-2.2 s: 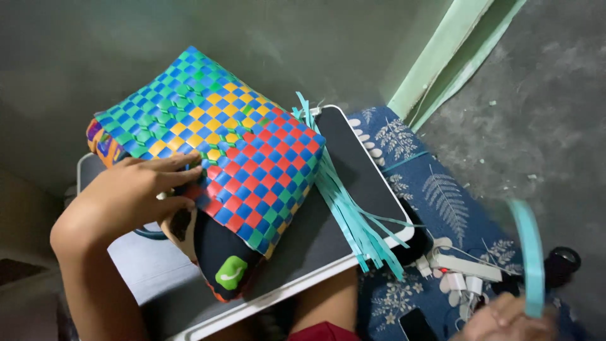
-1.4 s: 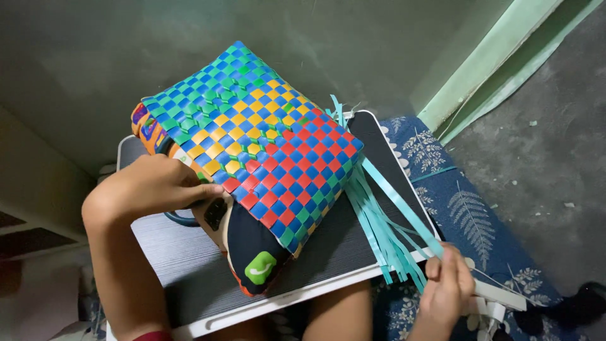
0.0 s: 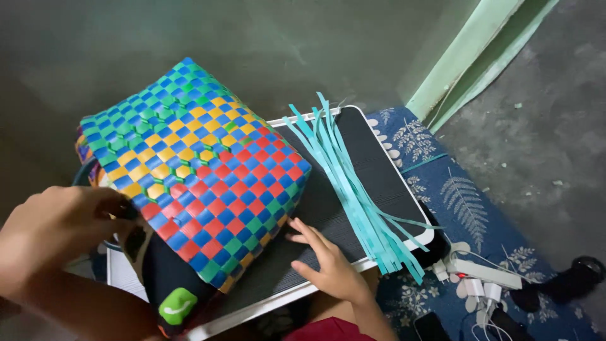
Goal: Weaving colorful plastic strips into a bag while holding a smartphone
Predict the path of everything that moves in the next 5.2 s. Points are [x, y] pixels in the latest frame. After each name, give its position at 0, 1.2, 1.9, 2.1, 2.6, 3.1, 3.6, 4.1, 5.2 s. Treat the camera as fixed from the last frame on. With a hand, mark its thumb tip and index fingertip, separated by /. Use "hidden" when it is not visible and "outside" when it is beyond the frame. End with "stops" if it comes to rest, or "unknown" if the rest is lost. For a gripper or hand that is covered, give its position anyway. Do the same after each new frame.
multicolored woven plastic bag stuffed with a cushion: [194, 175] [188, 167] [192, 160] [186, 154] [186, 154] [186, 154] [186, 154] [186, 154] [190, 147]
light blue plastic strip: hidden [338, 176] [306, 177] [284, 199] [305, 228] [342, 213] [335, 228] [348, 236] [352, 230]
left hand: [133, 225]/[122, 219] [129, 214]/[112, 228] [166, 217]/[160, 229] [213, 211]/[196, 175] [242, 218]/[258, 195] [243, 193]/[242, 190] [256, 203]/[252, 206] [274, 207]/[265, 211] [211, 201]/[210, 193]
right hand: [293, 262]/[296, 218] [350, 214]/[351, 200] [346, 233]/[351, 228] [338, 238]/[340, 236] [372, 255]/[373, 256] [362, 275]/[350, 292] [293, 220]/[294, 195] [287, 223]/[283, 211] [325, 227]/[323, 219]

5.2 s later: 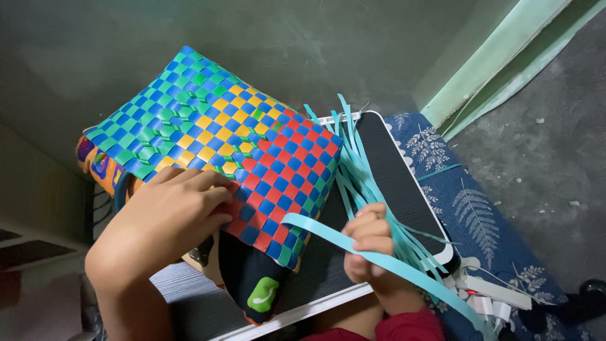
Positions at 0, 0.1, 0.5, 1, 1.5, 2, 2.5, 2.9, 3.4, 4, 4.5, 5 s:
light blue plastic strip: [388, 263] [383, 264] [403, 279] [355, 283] [380, 279] [355, 256] [356, 265] [356, 264] [354, 264] [352, 268] [344, 275] [353, 263]
left hand: [231, 216]/[229, 205] [232, 215]/[229, 203] [232, 216]/[231, 201] [233, 215]/[233, 199] [235, 216]/[234, 195] [237, 213]/[237, 192] [237, 210]/[232, 192] [235, 211]/[231, 191] [237, 213]/[234, 196] [238, 211]/[232, 197] [239, 212]/[233, 196] [241, 216]/[237, 197]
right hand: [359, 257]/[354, 246] [342, 252]/[343, 243] [370, 260]/[359, 253] [331, 260]/[331, 251] [328, 227]/[307, 214] [304, 250]/[298, 218] [312, 253]/[305, 242] [306, 242]/[304, 233] [307, 239]/[303, 231] [298, 246]/[298, 237] [287, 237]/[281, 228] [314, 239]/[312, 257]

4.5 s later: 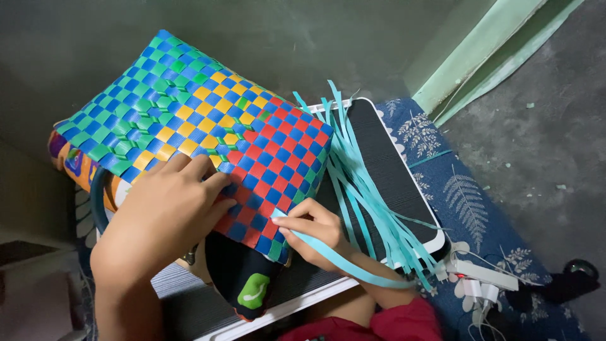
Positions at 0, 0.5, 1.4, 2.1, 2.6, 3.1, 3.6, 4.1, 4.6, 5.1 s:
light blue plastic strip: [341, 262] [350, 251] [349, 238] [351, 251] [385, 270] [375, 255] [353, 248] [356, 258] [332, 234] [304, 232]
left hand: [231, 202]/[224, 186] [233, 206]/[228, 187] [220, 199]/[222, 198] [251, 186]/[224, 200] [248, 195]/[232, 185] [248, 206]/[225, 194] [229, 199]/[214, 203] [223, 165]/[200, 183] [245, 179]/[217, 193] [216, 158]/[193, 166]
right hand: [282, 226]/[275, 217] [310, 228]/[308, 246] [321, 221]/[322, 246] [326, 229]/[325, 252] [317, 222]/[313, 244] [317, 222]/[310, 238] [302, 222]/[296, 242] [301, 307]/[292, 307] [244, 202]/[248, 176] [254, 197]/[247, 182]

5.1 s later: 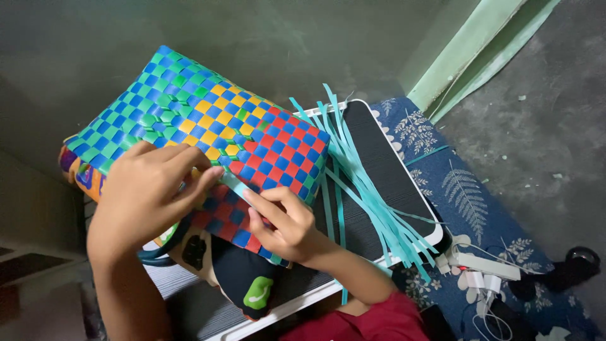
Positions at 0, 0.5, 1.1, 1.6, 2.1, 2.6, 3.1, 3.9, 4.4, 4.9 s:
left hand: [216, 171]/[195, 179] [198, 162]/[178, 170] [200, 161]/[180, 169] [197, 151]/[178, 143] [191, 140]/[165, 118] [186, 141]/[163, 118] [181, 140]/[158, 119] [184, 141]/[162, 120] stops
right hand: [255, 206]/[247, 191] [256, 225]/[253, 209] [265, 223]/[259, 216] [271, 223]/[258, 217] [276, 219]/[262, 216] [269, 211]/[251, 211] [255, 216]/[252, 209] [250, 217]/[251, 211] [251, 213]/[253, 215] [250, 213]/[246, 214]

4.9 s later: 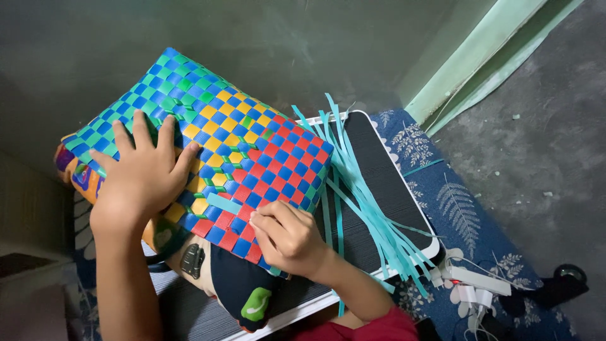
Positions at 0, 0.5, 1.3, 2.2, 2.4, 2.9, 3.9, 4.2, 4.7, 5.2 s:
light blue plastic strip: [301, 242] [302, 241] [301, 241] [301, 241] [300, 240] [300, 241] [292, 233] [336, 255] [471, 260] [349, 267]
left hand: [195, 141]/[171, 119] [196, 142]/[170, 119] [196, 141]/[170, 118] [204, 204]/[204, 202] [203, 202]/[201, 207] [235, 198]/[203, 195] [233, 206]/[216, 197] [281, 201]/[267, 164] [275, 192]/[268, 164] [302, 257]/[321, 226]
right hand: [256, 217]/[252, 217] [255, 218]/[251, 217] [254, 217]/[252, 216] [253, 214]/[251, 214] [253, 217]/[252, 213] [252, 218]/[256, 200] [297, 237]/[305, 250] [346, 263]/[358, 280] [472, 295]/[463, 295] [364, 285]/[368, 302]

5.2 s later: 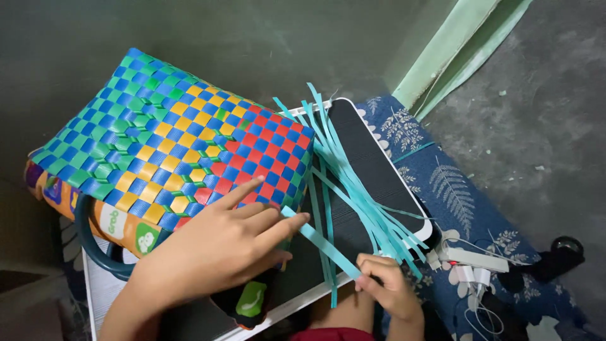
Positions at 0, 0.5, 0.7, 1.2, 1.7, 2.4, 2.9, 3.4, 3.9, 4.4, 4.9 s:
multicolored woven plastic bag stuffed with a cushion: [174, 158] [172, 158] [172, 158] [172, 158] [175, 158] [169, 160] [174, 167] [182, 169] stops
light blue plastic strip: [339, 259] [333, 261] [334, 268] [327, 300] [324, 308] [343, 319] [334, 313] [330, 299] [327, 294] [325, 297] [321, 302]
left hand: [287, 252]/[304, 219] [259, 218]/[257, 226] [269, 220]/[266, 229] [262, 246]/[287, 224] [248, 257]/[275, 209] [240, 247]/[256, 207] [240, 247]/[259, 216] [241, 249]/[261, 218] [247, 245]/[259, 219] [241, 248]/[255, 220] [236, 246]/[252, 220]
right hand: [356, 275]/[362, 292] [348, 279]/[351, 288] [340, 272]/[334, 281] [289, 254]/[286, 253] [289, 262]/[287, 266] [292, 269]/[280, 266] [286, 254]/[303, 272] [287, 247]/[303, 263] [284, 247]/[303, 262] [284, 250]/[303, 267] [280, 254]/[299, 271]

